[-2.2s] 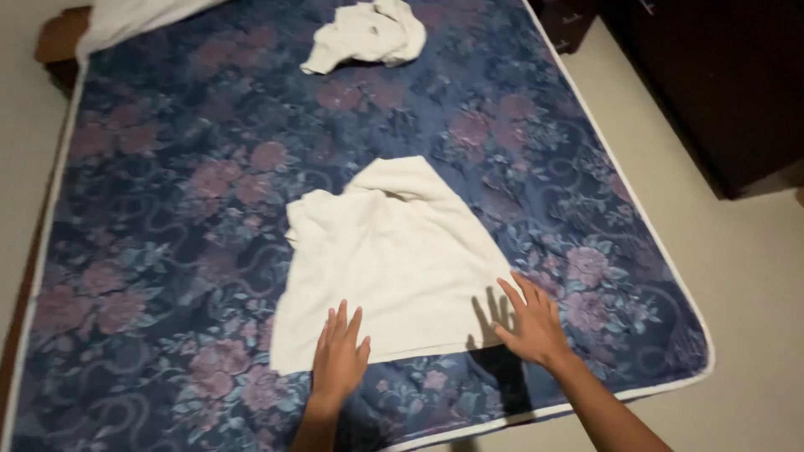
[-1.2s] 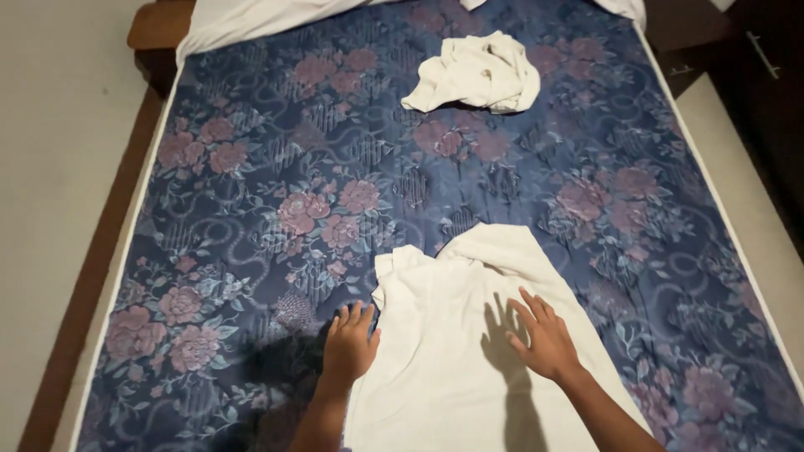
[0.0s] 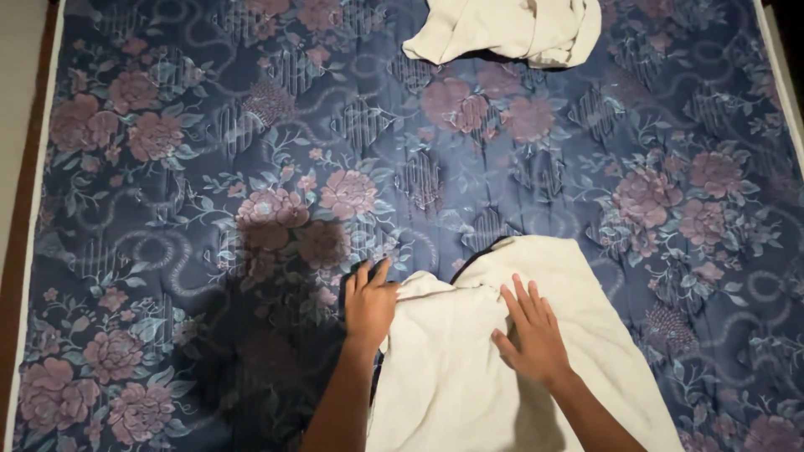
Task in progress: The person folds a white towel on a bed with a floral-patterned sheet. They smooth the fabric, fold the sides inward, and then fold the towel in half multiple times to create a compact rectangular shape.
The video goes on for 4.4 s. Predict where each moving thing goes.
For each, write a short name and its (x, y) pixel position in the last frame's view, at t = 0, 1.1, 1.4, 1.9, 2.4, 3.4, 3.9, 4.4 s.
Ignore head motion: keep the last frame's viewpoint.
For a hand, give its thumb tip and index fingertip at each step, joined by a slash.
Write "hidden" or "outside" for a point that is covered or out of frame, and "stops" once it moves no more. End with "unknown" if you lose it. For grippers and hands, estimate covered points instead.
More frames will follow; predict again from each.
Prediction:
white towel with a woven band: (505, 370) (506, 369) (519, 370) (518, 367) (505, 365) (486, 372) (485, 372) (473, 359)
left hand: (397, 294)/(397, 285) (338, 289)/(356, 257) (357, 277)/(359, 274) (327, 269)/(327, 265) (385, 298)/(379, 271) (482, 298)/(485, 271) (477, 300)/(474, 275) (479, 294)/(474, 257)
right hand: (494, 333)/(505, 287) (439, 323)/(437, 294) (389, 339)/(391, 302) (356, 349)/(353, 313) (439, 301)/(429, 276) (504, 312)/(503, 284) (520, 282)/(514, 265) (573, 251)/(590, 229)

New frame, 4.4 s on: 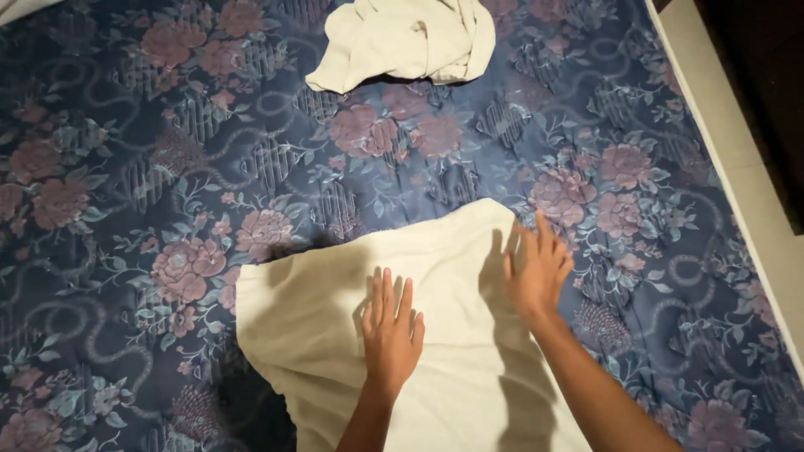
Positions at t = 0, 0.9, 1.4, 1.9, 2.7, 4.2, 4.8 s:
left hand: (420, 316)/(408, 279) (421, 319)/(403, 283) (489, 234)/(476, 214) (496, 254)/(501, 229) (506, 245)/(510, 230) (506, 248)/(507, 220) (462, 259)/(474, 243)
right hand: (512, 254)/(525, 230) (483, 300)/(491, 265) (481, 308)/(489, 273) (483, 312)/(490, 280) (488, 315)/(494, 282) (504, 276)/(507, 250) (504, 289)/(509, 274)

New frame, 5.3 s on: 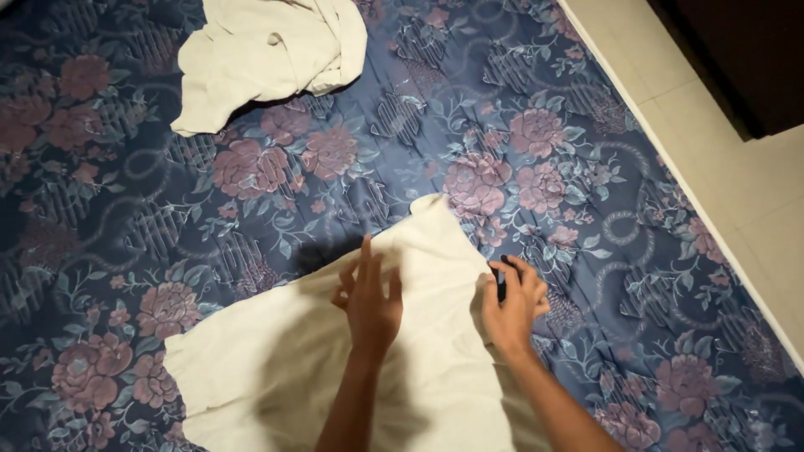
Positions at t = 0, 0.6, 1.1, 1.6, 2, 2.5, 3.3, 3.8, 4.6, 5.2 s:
white towel with a woven band: (377, 404) (386, 398) (395, 412) (381, 423) (389, 417) (375, 420) (388, 433) outside outside outside
left hand: (397, 276)/(382, 257) (384, 292)/(363, 264) (337, 301)/(334, 291) (321, 277)/(310, 269) (284, 318)/(267, 301) (258, 317)/(238, 308) (261, 391)/(243, 369) outside outside outside
right hand: (488, 281)/(494, 264) (460, 318)/(458, 283) (449, 335)/(451, 302) (375, 373)/(371, 338) (380, 369)/(377, 334) (384, 368)/(379, 333) (380, 382)/(380, 346) outside outside outside

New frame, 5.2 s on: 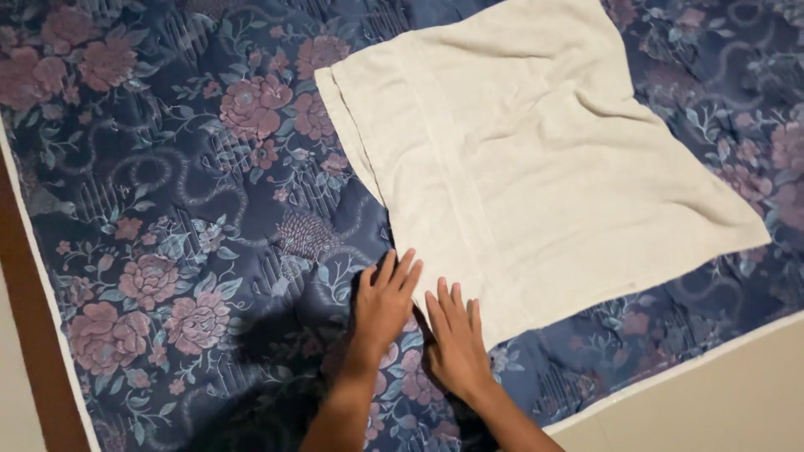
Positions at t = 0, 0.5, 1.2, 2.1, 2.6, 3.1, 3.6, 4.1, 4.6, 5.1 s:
white towel with a woven band: (518, 161) (519, 170) (525, 176) (545, 186) (557, 189) (553, 181) (552, 180) (546, 182) (555, 184) (559, 200)
left hand: (407, 290)/(420, 261) (402, 317)/(401, 282) (426, 334)/(412, 286) (478, 400)/(462, 373) (567, 369)/(554, 333) (563, 338)/(554, 303) (556, 334)/(548, 298) (556, 339)/(542, 302) (564, 342)/(554, 306) (544, 361)/(552, 330)
right hand: (441, 341)/(433, 290) (492, 372)/(495, 312) (497, 355)/(500, 307) (558, 332)/(554, 292) (608, 335)/(602, 301) (687, 293)/(680, 241) (681, 291)/(675, 239) (682, 292)/(672, 241) (680, 288)/(677, 244) (701, 299)/(687, 256)

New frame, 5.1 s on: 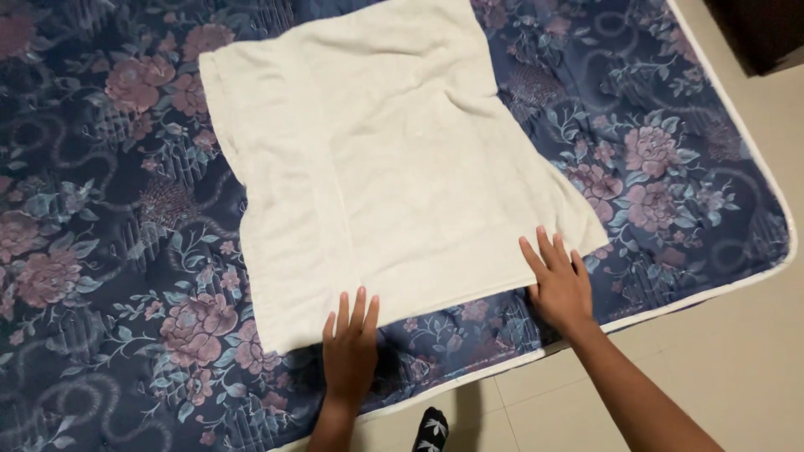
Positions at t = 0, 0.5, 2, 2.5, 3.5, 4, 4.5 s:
white towel with a woven band: (387, 169) (386, 163) (363, 154) (335, 156) (323, 158) (329, 144) (344, 146)
left hand: (366, 328)/(373, 298) (323, 335)/(320, 305) (282, 379)/(266, 339) (254, 383)/(253, 343) (224, 362)/(223, 341) (223, 223)/(221, 189) (229, 216)/(233, 189)
right hand: (536, 284)/(521, 239) (434, 311)/(422, 272) (324, 349)/(332, 311) (270, 357)/(264, 340) (245, 338)/(245, 320) (236, 233)/(243, 205) (254, 217)/(260, 199)

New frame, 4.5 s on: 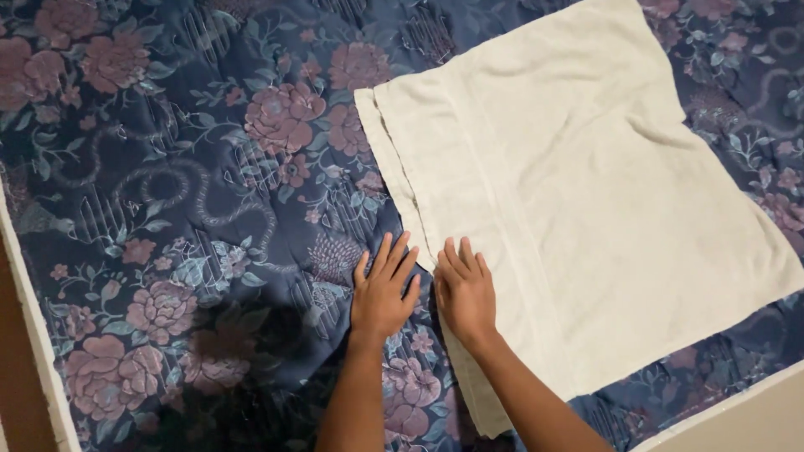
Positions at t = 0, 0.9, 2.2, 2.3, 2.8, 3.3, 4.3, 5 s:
white towel with a woven band: (563, 201) (567, 209) (573, 193) (572, 193) (571, 208) (570, 212) (577, 188) (577, 188)
left hand: (417, 278)/(416, 247) (420, 283)/(425, 251) (442, 298)/(429, 251) (441, 297)/(434, 252) (445, 294)/(439, 251) (447, 294)/(439, 250) (445, 288)/(438, 245) (435, 277)/(434, 242)
right hand: (439, 275)/(441, 254) (439, 303)/(433, 271) (465, 377)/(454, 340) (465, 377)/(454, 339) (512, 446)/(508, 400) outside/(515, 423) (443, 316)/(462, 279) (443, 317)/(462, 280)

